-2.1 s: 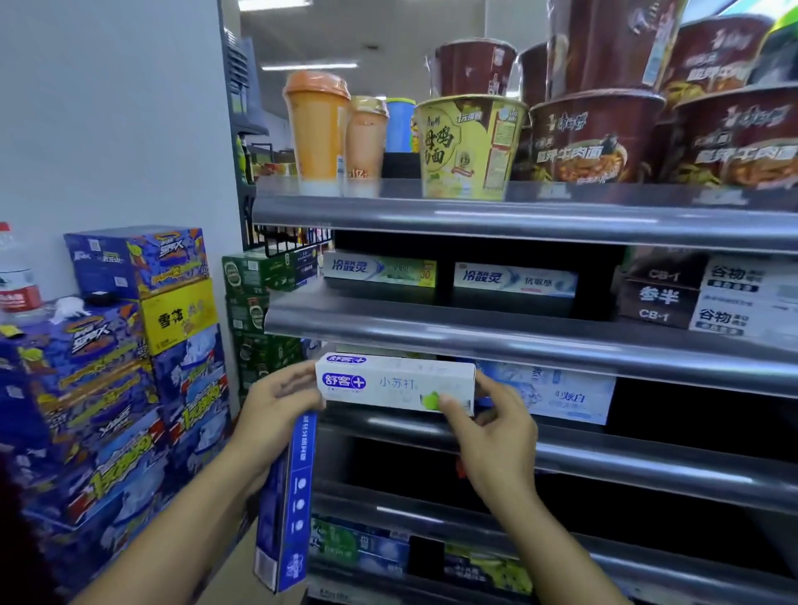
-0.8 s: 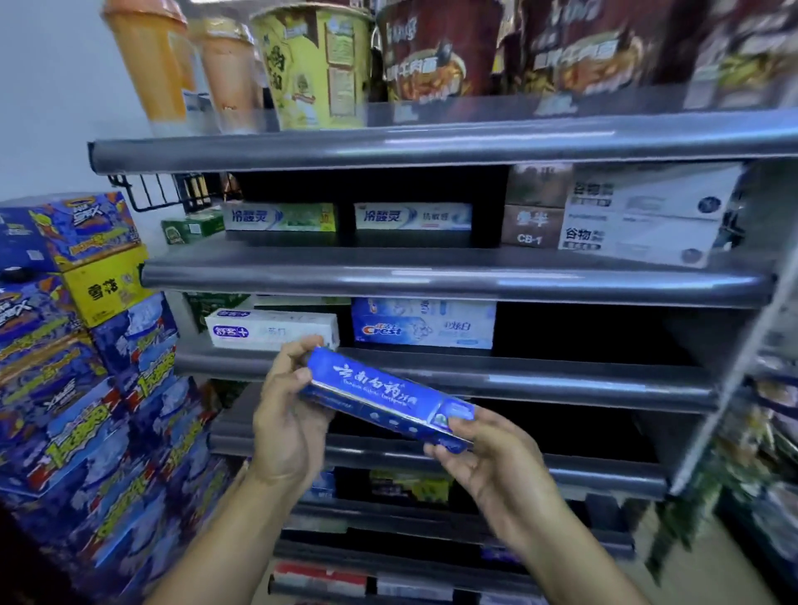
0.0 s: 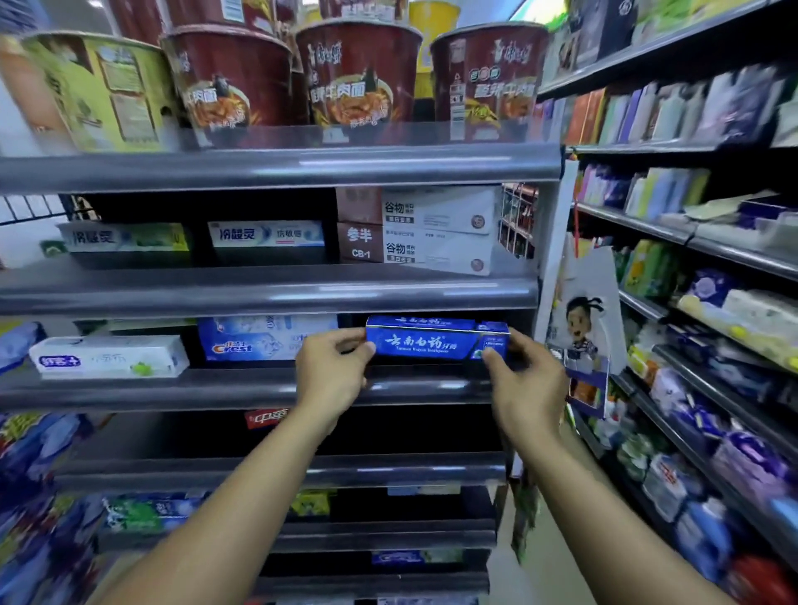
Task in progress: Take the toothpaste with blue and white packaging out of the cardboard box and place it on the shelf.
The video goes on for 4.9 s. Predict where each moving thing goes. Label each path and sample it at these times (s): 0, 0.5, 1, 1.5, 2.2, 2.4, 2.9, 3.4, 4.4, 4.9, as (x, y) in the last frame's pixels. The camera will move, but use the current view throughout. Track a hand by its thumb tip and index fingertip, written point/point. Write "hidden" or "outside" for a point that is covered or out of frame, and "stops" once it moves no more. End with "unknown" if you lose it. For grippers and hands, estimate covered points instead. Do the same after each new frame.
dark blue Yunnan Baiyao toothpaste box: hidden outside outside outside outside outside outside outside (208, 556) (108, 495)
left hand: (370, 344)/(365, 331) (346, 375)/(346, 354) outside outside outside outside outside outside (189, 572)/outside (135, 500)/(153, 506)
right hand: (488, 349)/(499, 328) (463, 398)/(480, 360) outside outside outside outside outside outside (219, 596)/(241, 567) (122, 587)/(139, 519)

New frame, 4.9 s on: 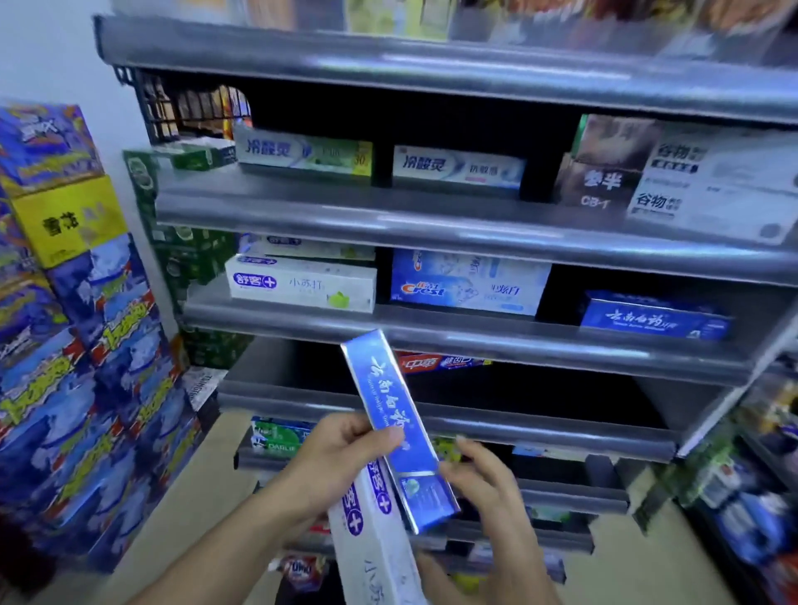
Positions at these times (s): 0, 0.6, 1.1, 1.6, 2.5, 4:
dark blue Yunnan Baiyao toothpaste box: (399, 430) (570, 366) (652, 309) (649, 295) stops
white Saky toothpaste box: (374, 543) (595, 482) (665, 408) (683, 409) (461, 353) (294, 250)
left hand: (404, 437)/(411, 444) (564, 361)/(509, 323) (621, 307)/(606, 292) (646, 312)/(669, 287) (346, 306)/(355, 311) (247, 249)/(232, 248)
right hand: (421, 523)/(436, 459) (681, 415)/(682, 403) (757, 329)/(768, 315) (737, 320)/(744, 295) (505, 382)/(522, 352) (356, 265)/(355, 281)

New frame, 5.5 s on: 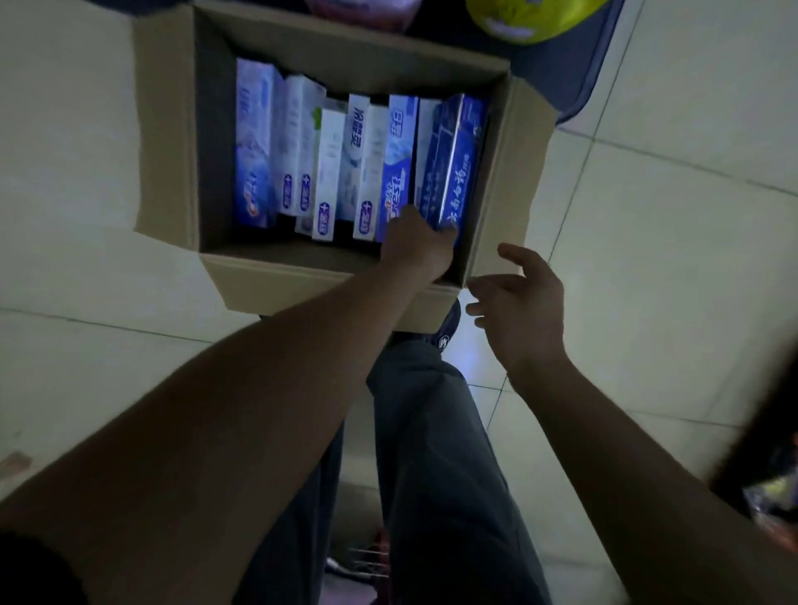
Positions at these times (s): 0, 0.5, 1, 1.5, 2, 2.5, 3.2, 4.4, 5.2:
dark blue Yunnan Baiyao toothpaste box: (454, 162) (381, 209) (507, 246) (548, 287) (554, 274) hidden hidden hidden hidden
dark blue Yunnan Baiyao toothpaste box: (431, 168) (431, 168) (431, 168) (431, 168) (466, 208) hidden hidden hidden hidden
left hand: (453, 218)/(420, 214) (349, 288)/(352, 264) (409, 271)/(410, 247) (437, 166)/(444, 118) (442, 182)/(434, 134) (16, 79)/outside unknown
right hand: (473, 284)/(494, 251) (494, 210)/(503, 182) (558, 228)/(560, 205) (607, 289)/(601, 263) (603, 272)/(608, 250) unknown

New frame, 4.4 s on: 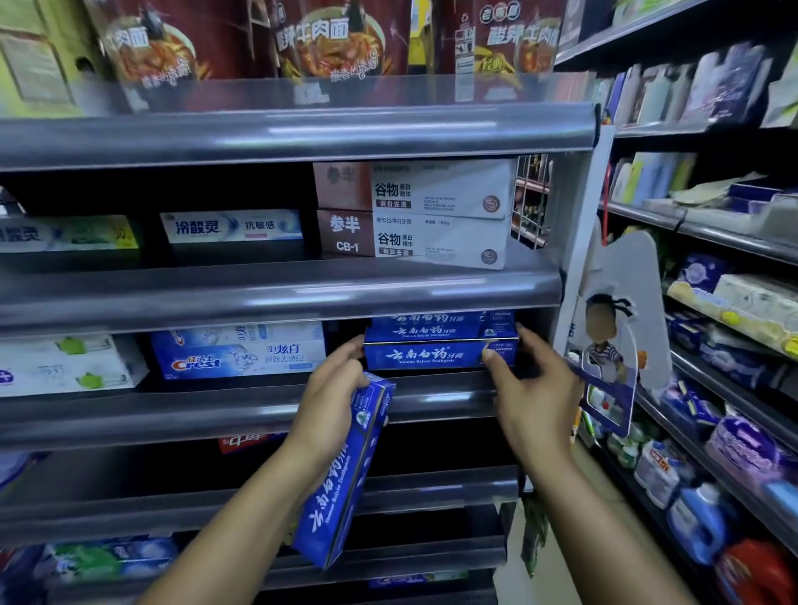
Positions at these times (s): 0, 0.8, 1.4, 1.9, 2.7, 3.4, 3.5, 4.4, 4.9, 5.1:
dark blue Yunnan Baiyao toothpaste box: (345, 469) (368, 493) (449, 374) (448, 331) (444, 330) hidden hidden hidden hidden hidden
left hand: (365, 379)/(389, 338) (424, 416)/(397, 379) (379, 393)/(362, 370) (385, 337)/(379, 328) (392, 349)/(380, 330) outside outside outside outside outside
right hand: (490, 349)/(513, 323) (405, 428)/(422, 398) (523, 370)/(537, 355) (504, 336)/(515, 321) (493, 336)/(494, 324) outside outside outside outside outside

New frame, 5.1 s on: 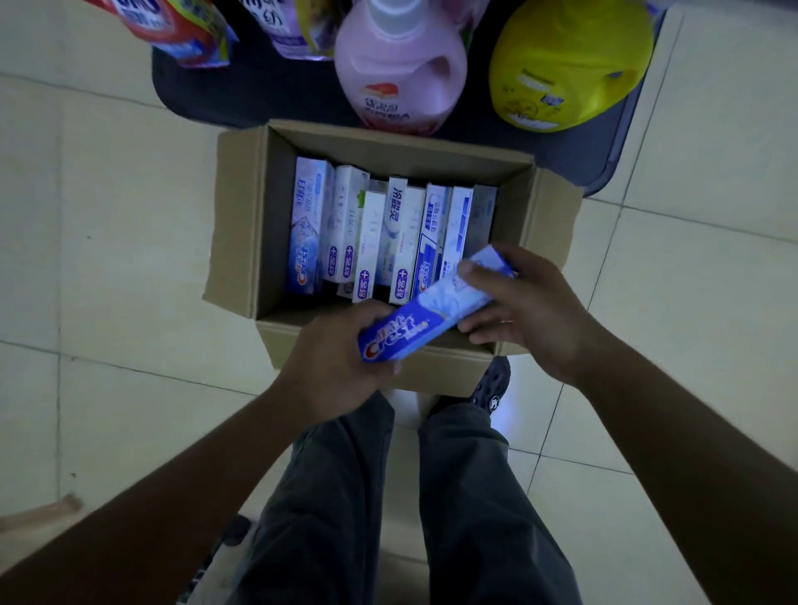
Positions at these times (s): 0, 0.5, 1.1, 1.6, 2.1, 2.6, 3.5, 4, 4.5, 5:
blue Crest toothpaste box: (436, 304) (523, 311) (556, 315) (659, 279) hidden hidden hidden hidden hidden hidden
blue and white Crest 7 toothpaste box: (430, 237) (430, 237) (446, 245) hidden hidden hidden hidden hidden hidden hidden
left hand: (402, 368)/(396, 320) (417, 279)/(408, 279) (440, 279)/(415, 272) (262, 287)/(240, 281) unknown
right hand: (460, 270)/(463, 265) (564, 303)/(569, 297) (601, 311)/(607, 305) outside unknown

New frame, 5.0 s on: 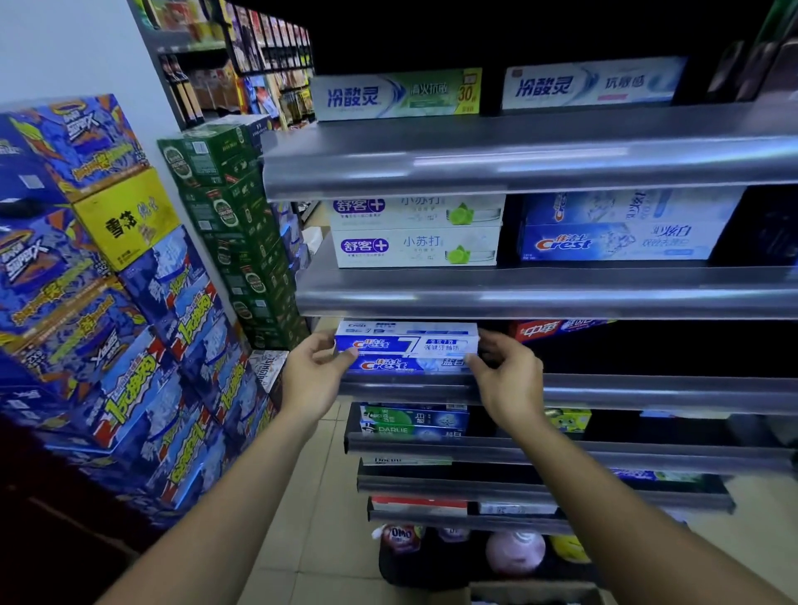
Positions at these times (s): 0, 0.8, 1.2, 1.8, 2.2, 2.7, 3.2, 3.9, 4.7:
blue Crest toothpaste box: (409, 365) (411, 339) stops
blue and white Crest 7 toothpaste box: (407, 341) (408, 320) stops
light blue Crest 3D White toothpaste box: outside outside outside outside outside outside outside outside (695, 550)
white Saky toothpaste box: outside outside outside outside outside outside outside outside (523, 593)
left hand: (353, 346)/(344, 337) (359, 331)/(352, 329) (371, 455)/(360, 436) outside outside outside outside outside (496, 586)/(482, 563)
right hand: (469, 353)/(482, 330) (466, 326)/(475, 333) (535, 448)/(532, 434) outside outside outside outside outside (756, 537)/(722, 508)

